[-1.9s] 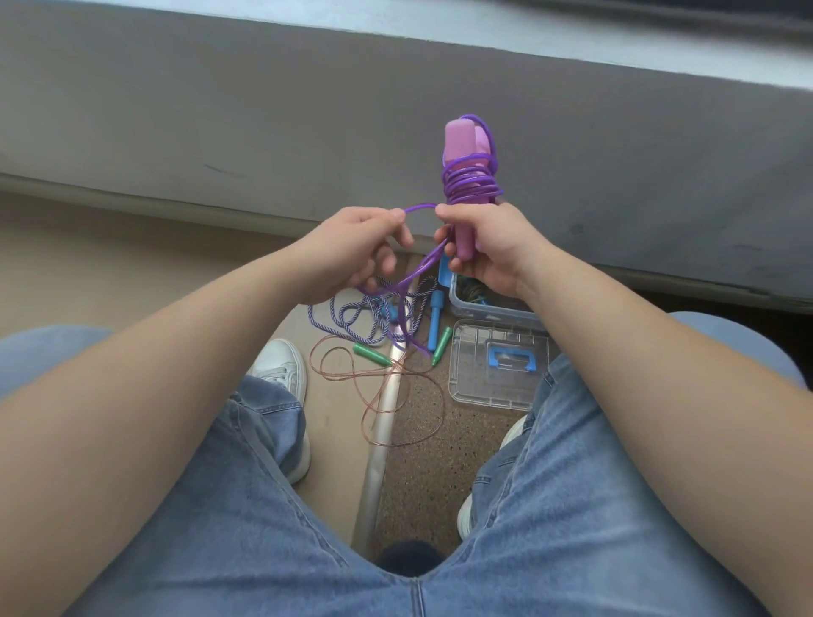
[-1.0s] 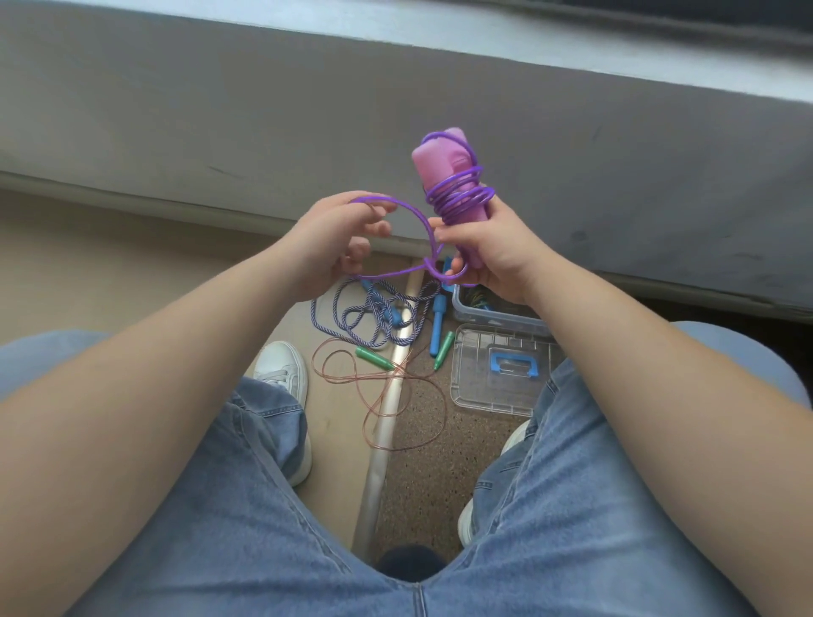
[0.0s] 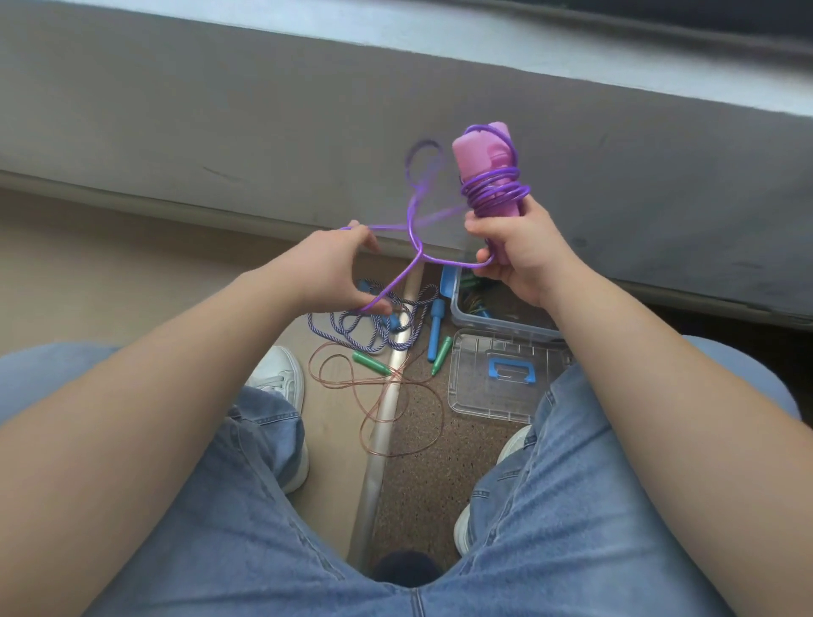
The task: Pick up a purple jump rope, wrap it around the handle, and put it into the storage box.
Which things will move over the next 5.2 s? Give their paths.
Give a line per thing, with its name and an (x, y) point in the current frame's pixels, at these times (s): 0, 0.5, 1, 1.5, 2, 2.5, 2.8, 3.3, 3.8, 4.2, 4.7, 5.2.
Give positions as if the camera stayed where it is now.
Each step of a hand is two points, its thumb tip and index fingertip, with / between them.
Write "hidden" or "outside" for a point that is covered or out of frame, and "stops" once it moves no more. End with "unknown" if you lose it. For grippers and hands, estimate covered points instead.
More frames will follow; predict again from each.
purple jump rope with pink handles: (492, 191) (442, 227) (432, 236) (470, 214) (478, 228) (482, 228) (486, 211) (487, 189) (449, 253) (475, 237) (484, 207) (445, 226)
left hand: (392, 316)/(375, 249) (404, 243)/(351, 214) (392, 264)/(338, 218) (351, 257)/(360, 229) (316, 178)/(309, 198) (326, 234)/(336, 202) (355, 222)/(339, 232) (308, 276)/(311, 299) (346, 277)/(347, 254) (357, 283)/(347, 246) (385, 264)/(366, 309) (384, 306)/(367, 256)
right hand: (464, 227)/(473, 205) (429, 270)/(422, 244) (423, 276)/(421, 241) (453, 243)/(464, 222) (464, 259)/(475, 246) (472, 256)/(484, 237) (466, 239)/(486, 219) (458, 220)/(469, 204) (455, 286)/(458, 255) (485, 266)/(491, 237) (463, 233)/(481, 212) (426, 263)/(435, 237)

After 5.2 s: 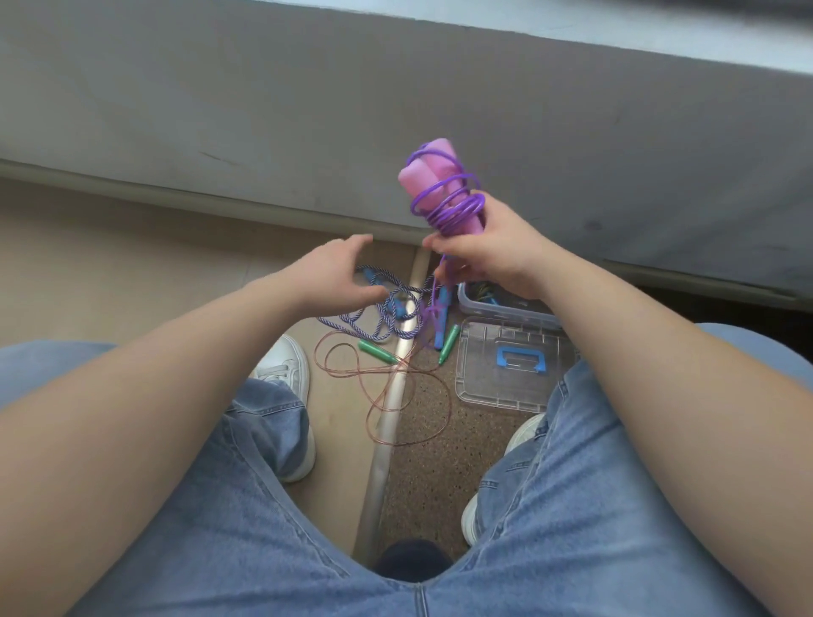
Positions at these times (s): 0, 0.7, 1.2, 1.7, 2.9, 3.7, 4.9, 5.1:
purple jump rope with pink handles: (451, 209) (436, 216) (420, 247) (457, 218) (462, 211) (478, 216) (452, 246) (458, 248)
left hand: (387, 294)/(370, 242) (433, 266)/(471, 254) (394, 267)/(391, 280) (417, 286)/(402, 291) (431, 262)/(415, 277) (436, 258)/(438, 283) (400, 235)/(403, 246) (400, 291)/(399, 292)
right hand: (431, 248)/(440, 220) (442, 288)/(382, 269) (436, 297)/(417, 274) (470, 250)/(470, 216) (469, 247)/(469, 211) (445, 235)/(459, 226) (451, 282)/(456, 237) (462, 276)/(461, 243)

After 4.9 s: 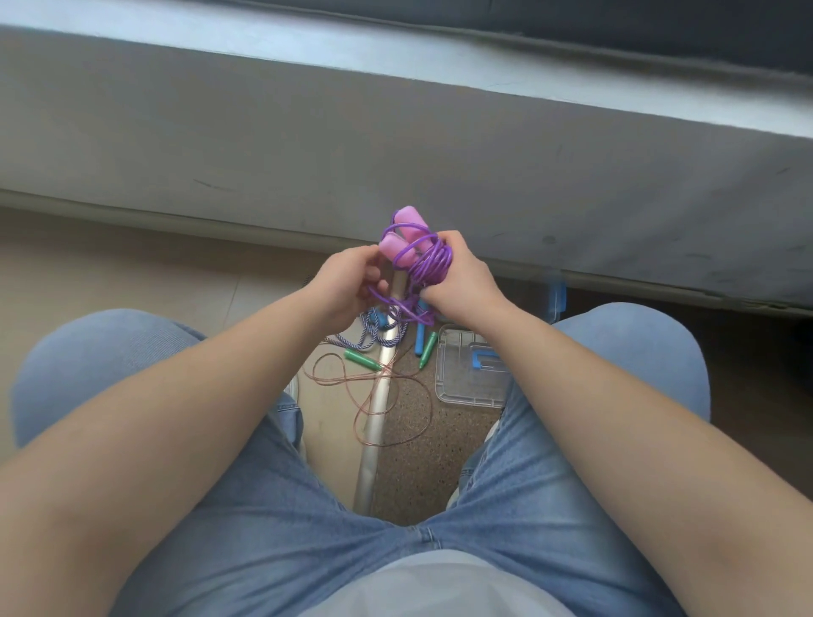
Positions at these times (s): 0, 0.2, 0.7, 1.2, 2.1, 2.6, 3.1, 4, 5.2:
purple jump rope with pink handles: (426, 258) (431, 260) (442, 250) (460, 251) (457, 249) (420, 269) (406, 274) (452, 244) (397, 269)
left hand: (382, 251)/(385, 259) (383, 297)/(382, 298) (393, 270)/(383, 261) (377, 279)/(387, 269) (391, 312)/(367, 344) (376, 350)/(350, 291) (394, 318)/(413, 296) (397, 338)/(393, 344) (379, 283)/(384, 292)
right hand: (426, 288)/(428, 251) (435, 284)/(433, 256) (437, 272)/(444, 252) (466, 272)/(469, 259) (476, 274)/(472, 255) (429, 295)/(423, 268) (407, 320)/(387, 306) (454, 274)/(453, 273) (387, 306)/(393, 293)

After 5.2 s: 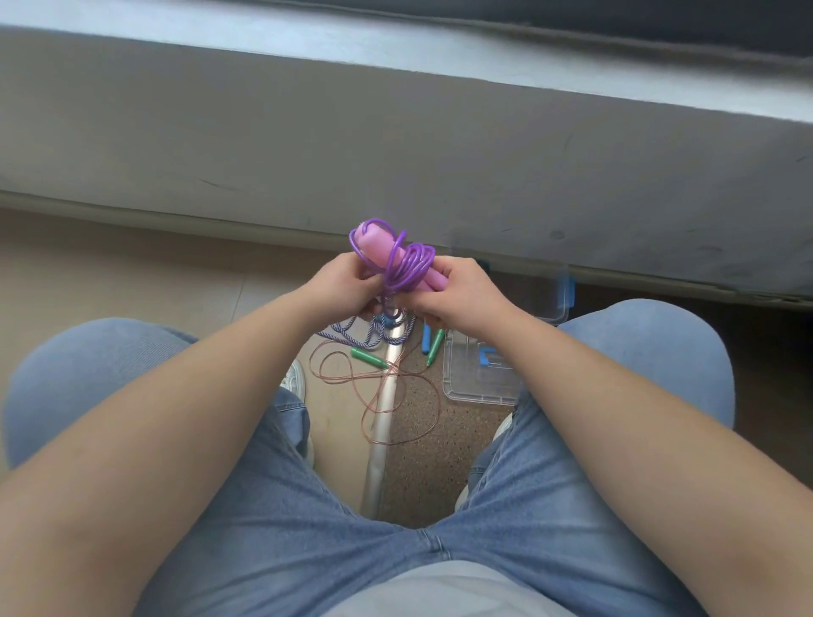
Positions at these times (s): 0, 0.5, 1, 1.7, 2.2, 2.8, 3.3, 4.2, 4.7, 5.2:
purple jump rope with pink handles: (406, 265) (426, 253) (421, 249) (399, 331) (419, 249) (420, 259) (420, 266) (411, 292) (413, 313) (414, 321)
left hand: (388, 279)/(393, 288) (376, 290)/(378, 271) (414, 279)/(438, 291) (406, 294)/(410, 287) (382, 245)/(386, 248) (392, 241)/(384, 239) (397, 251)/(393, 254) (395, 274)/(403, 256) (406, 279)/(408, 259) (406, 283)/(413, 266)
right hand: (396, 301)/(402, 288) (413, 285)/(426, 280) (403, 278)/(408, 278) (427, 330)/(421, 321) (407, 276)/(411, 249) (412, 295)/(435, 225) (425, 267)/(418, 243) (406, 280)/(409, 251) (410, 290)/(408, 267) (406, 296)/(403, 268)

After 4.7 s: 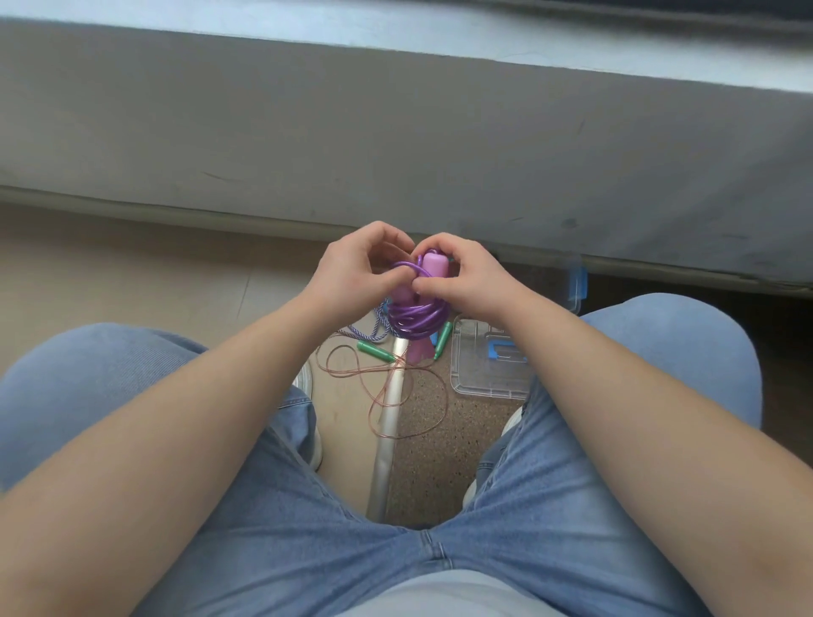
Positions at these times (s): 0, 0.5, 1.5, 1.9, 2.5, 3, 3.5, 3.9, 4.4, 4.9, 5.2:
purple jump rope with pink handles: (417, 309) (416, 318) (446, 315) (444, 339) (421, 315) (402, 301) (414, 297) (430, 299) (447, 290) (478, 271) (495, 265)
left hand: (409, 274)/(411, 253) (409, 278)/(416, 260) (412, 274)/(426, 270) (413, 337)/(408, 324) (413, 310)/(396, 319) (415, 323)/(389, 321) (416, 307)/(401, 318) (424, 312)/(409, 325) (462, 274)/(451, 265) (481, 274)/(466, 254) (494, 255)/(475, 247)
right hand: (414, 286)/(412, 262) (410, 292)/(406, 262) (425, 277)/(412, 278) (420, 304)/(406, 303) (401, 326)/(388, 285) (401, 334)/(403, 263) (414, 327)/(423, 295) (437, 316)/(443, 294) (423, 296)/(454, 249) (482, 228)/(500, 238) (515, 238)/(517, 249)

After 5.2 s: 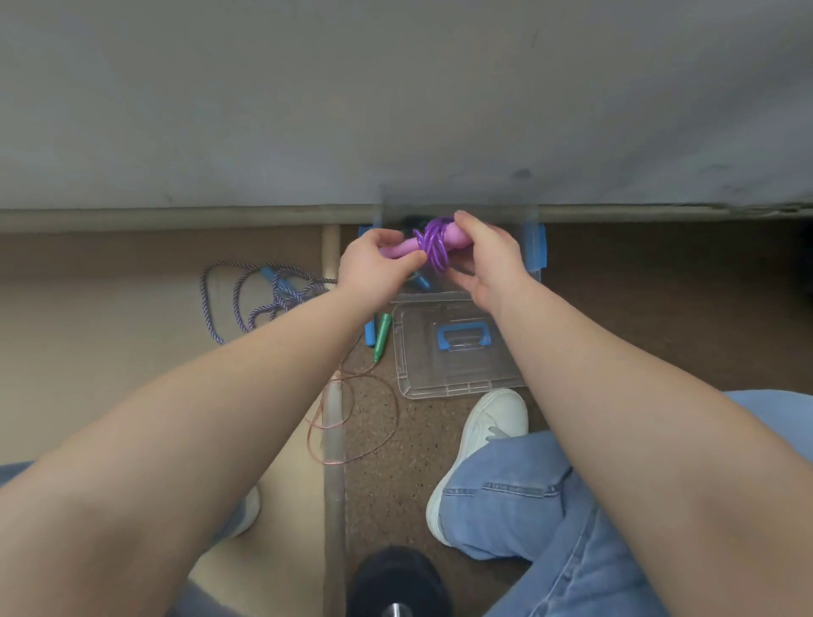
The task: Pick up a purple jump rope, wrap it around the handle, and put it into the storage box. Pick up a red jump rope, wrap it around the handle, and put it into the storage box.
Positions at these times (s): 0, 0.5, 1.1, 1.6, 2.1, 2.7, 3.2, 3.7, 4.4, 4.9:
purple jump rope with pink handles: (433, 242) (434, 258) (434, 258) (434, 258) (434, 258) (434, 258) (434, 258) (434, 258) hidden hidden
red jump rope with green handles: (349, 388) (349, 388) (349, 388) (349, 388) (339, 385) (331, 382) (322, 386) (310, 396) (273, 327) (331, 355)
left hand: (426, 250)/(400, 234) (391, 266)/(393, 258) (302, 327)/(307, 325) (317, 379)/(314, 362) (309, 364)/(301, 359) (283, 348)/(285, 348) (258, 330)/(269, 324) (243, 310)/(252, 314) (244, 344)/(271, 329) (284, 359)/(309, 333)
right hand: (451, 218)/(457, 226) (448, 244)/(446, 242) (341, 319)/(334, 329) (349, 363)/(335, 351) (382, 337)/(363, 323) (376, 346)/(375, 337) (371, 357)/(367, 345) (329, 326)/(333, 341) (262, 303)/(259, 314) (301, 356)/(270, 365)

